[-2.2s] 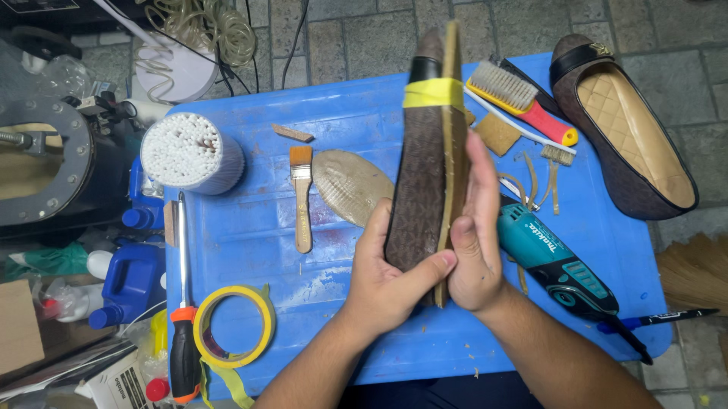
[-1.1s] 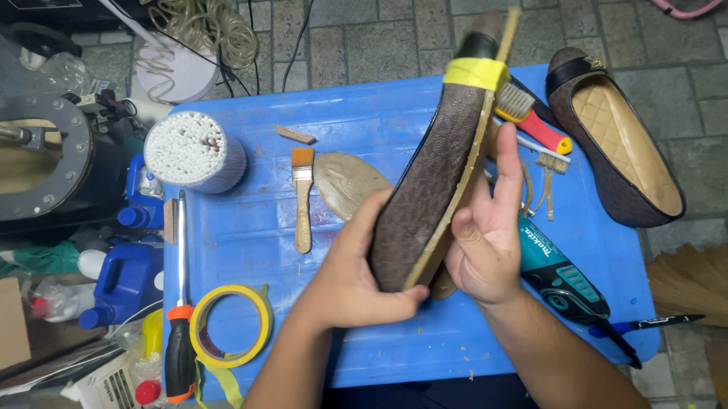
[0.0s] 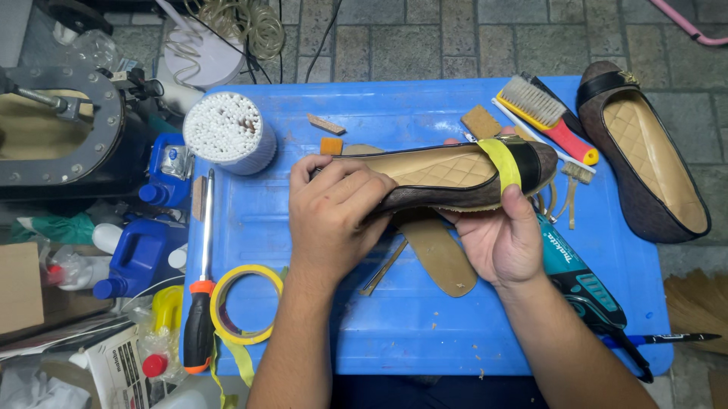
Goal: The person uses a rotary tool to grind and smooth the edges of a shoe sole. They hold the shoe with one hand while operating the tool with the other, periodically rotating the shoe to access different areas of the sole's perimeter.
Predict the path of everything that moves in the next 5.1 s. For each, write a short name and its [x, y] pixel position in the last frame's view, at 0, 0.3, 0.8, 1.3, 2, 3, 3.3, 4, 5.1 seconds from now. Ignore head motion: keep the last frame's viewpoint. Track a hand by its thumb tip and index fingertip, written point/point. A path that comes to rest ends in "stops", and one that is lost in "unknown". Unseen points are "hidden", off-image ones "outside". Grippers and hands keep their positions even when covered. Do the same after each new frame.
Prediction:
brown flat shoe with yellow tape: [438, 176] [445, 174] [477, 173] [467, 193] [455, 210] [458, 212] [452, 225] [398, 199] [485, 189]
left hand: [391, 206]/[388, 190] [392, 209]/[383, 191] [425, 232]/[418, 182] [441, 249]/[439, 200] [436, 244]/[429, 205] [501, 283]/[507, 235] [487, 292]/[496, 252] [424, 329]/[379, 243] [461, 323]/[468, 305]
right hand: [516, 185]/[502, 128] [455, 214]/[479, 139] [461, 202]/[502, 136] [481, 218]/[534, 137] [486, 246]/[537, 184] [535, 282]/[518, 231] [515, 310]/[507, 250] [418, 246]/[391, 227] [459, 329]/[480, 284]

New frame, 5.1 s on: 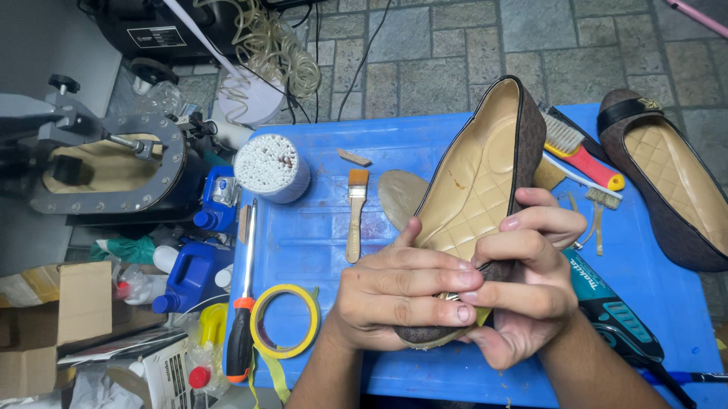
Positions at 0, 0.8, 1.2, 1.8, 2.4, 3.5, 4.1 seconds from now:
brown flat shoe with yellow tape: [478, 204] [442, 213] [415, 224] [416, 222] [416, 222] [423, 216] [427, 216]
teal Makita rotary tool: [591, 293] [591, 293] [569, 275] [551, 286] [559, 303] [572, 310] [571, 303]
left hand: [464, 332]/[465, 313] [439, 315]/[459, 238] [426, 304]/[420, 238] [513, 402]/[489, 342] outside/[515, 349] [458, 241]/[462, 250] [465, 240]/[466, 251]
right hand: [459, 337]/[477, 293] [476, 227]/[472, 207] [524, 273]/[549, 214] [548, 246]/[540, 231] [571, 265]/[559, 252] [545, 329]/[527, 278] [536, 321]/[520, 268]

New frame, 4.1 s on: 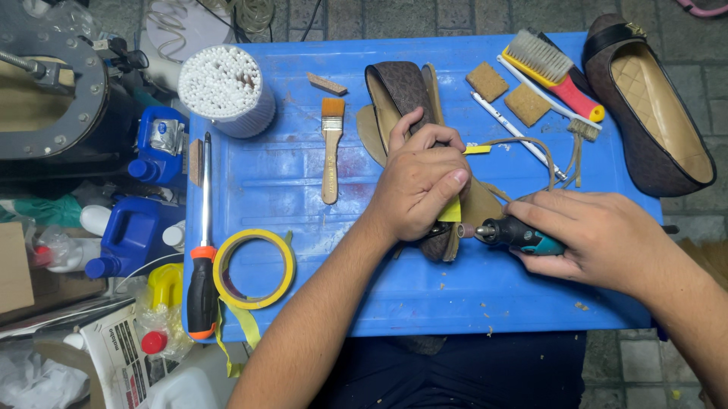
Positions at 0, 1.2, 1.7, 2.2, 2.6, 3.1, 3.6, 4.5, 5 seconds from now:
teal Makita rotary tool: [555, 239] [550, 245] [551, 244] [551, 243] [552, 245] [552, 247] [547, 255] [546, 254] [547, 261]
right hand: [520, 259]/[508, 208] [517, 265]/[505, 217] [518, 265]/[505, 213] [522, 268]/[508, 213] [523, 269]/[508, 214] [523, 270]/[509, 215] [525, 281]/[508, 227] [522, 279]/[506, 224] [524, 289]/[504, 233]

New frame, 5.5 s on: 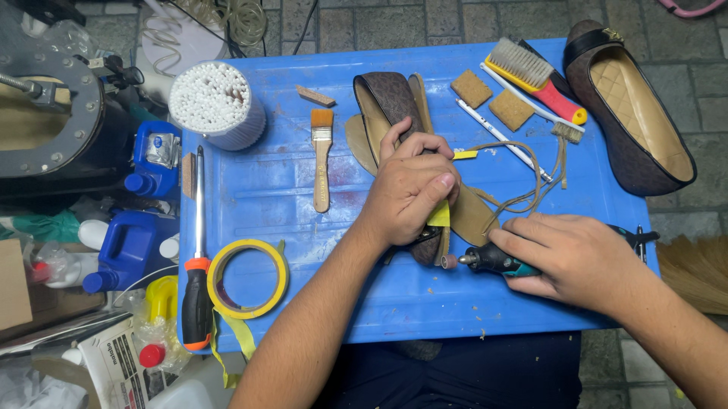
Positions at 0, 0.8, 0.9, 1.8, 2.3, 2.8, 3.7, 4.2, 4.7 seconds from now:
brown flat shoe with yellow tape: [405, 165] [411, 163] [414, 162] [448, 196] [452, 197] stops
teal Makita rotary tool: [535, 259] [569, 263] [575, 263] [622, 262] [614, 258] [615, 262] [608, 269] [624, 264] [609, 270]
left hand: [449, 176]/[448, 199] [424, 279]/[452, 227] [421, 236]/[455, 209] [479, 283]/[502, 215] [485, 281]/[512, 215] [489, 278]/[505, 217] [484, 277]/[507, 213] [492, 292]/[512, 206] [494, 269]/[519, 198]
right hand: [514, 288]/[494, 235] [545, 286]/[525, 233] [549, 285]/[532, 231] [580, 282]/[573, 237] [572, 276]/[572, 227] [574, 276]/[573, 230] [568, 281]/[566, 233] [577, 275]/[581, 228] [567, 281]/[566, 234]

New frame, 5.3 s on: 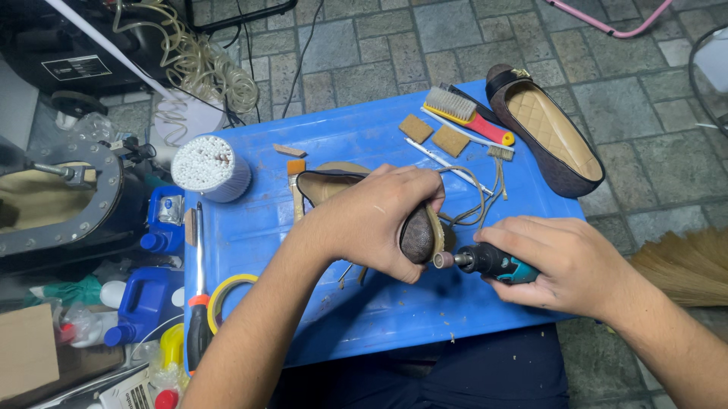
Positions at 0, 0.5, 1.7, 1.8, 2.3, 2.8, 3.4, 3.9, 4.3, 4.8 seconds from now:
brown flat shoe with yellow tape: [375, 212] [375, 213] [359, 232] stops
teal Makita rotary tool: [521, 266] [525, 263] [518, 271] [516, 272] [506, 263] [501, 262] [500, 264] [500, 263] [501, 268] [502, 271]
left hand: [415, 275]/[427, 211] [418, 275]/[431, 212] [429, 317]/[417, 268] [425, 315]/[422, 255] [422, 315]/[419, 244] [424, 316]/[417, 247] stops
right hand: [495, 284]/[479, 238] [500, 277]/[486, 235] [505, 289]/[478, 247] [502, 289]/[476, 246] [495, 286]/[466, 239] [489, 284]/[466, 240] [488, 283]/[464, 241] [486, 281]/[462, 241] [486, 285]/[463, 246] [485, 287]/[463, 249]

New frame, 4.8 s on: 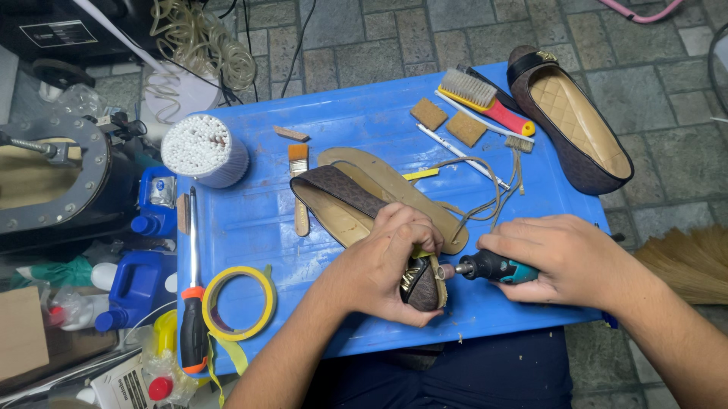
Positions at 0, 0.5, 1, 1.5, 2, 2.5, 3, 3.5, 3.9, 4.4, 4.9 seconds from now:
brown flat shoe with yellow tape: [372, 227] [372, 227] [374, 226] [373, 226] [373, 226] [372, 225] [372, 225] [369, 215] [367, 215] [371, 211] [373, 211]
teal Makita rotary tool: [523, 269] [523, 272] [524, 271] [525, 271] [526, 276] [526, 279] [525, 284] [576, 211] [561, 214] [494, 166] [468, 178]
left hand: [441, 311]/[433, 242] [441, 311]/[431, 243] [442, 312]/[433, 239] [440, 306]/[432, 239] [439, 305]/[432, 239] [444, 299]/[429, 237] [446, 301]/[431, 234] [450, 305]/[448, 227] [442, 294]/[421, 224] [499, 264]/[446, 243] [506, 259]/[450, 241]
right hand: [504, 285]/[483, 245] [505, 286]/[485, 247] [505, 286]/[486, 248] [506, 286]/[489, 246] [506, 289]/[487, 252] [506, 292]/[487, 253] [506, 300]/[487, 256] [536, 223]/[544, 176] [520, 235]/[521, 182] [442, 152]/[472, 113] [417, 148]/[430, 122]

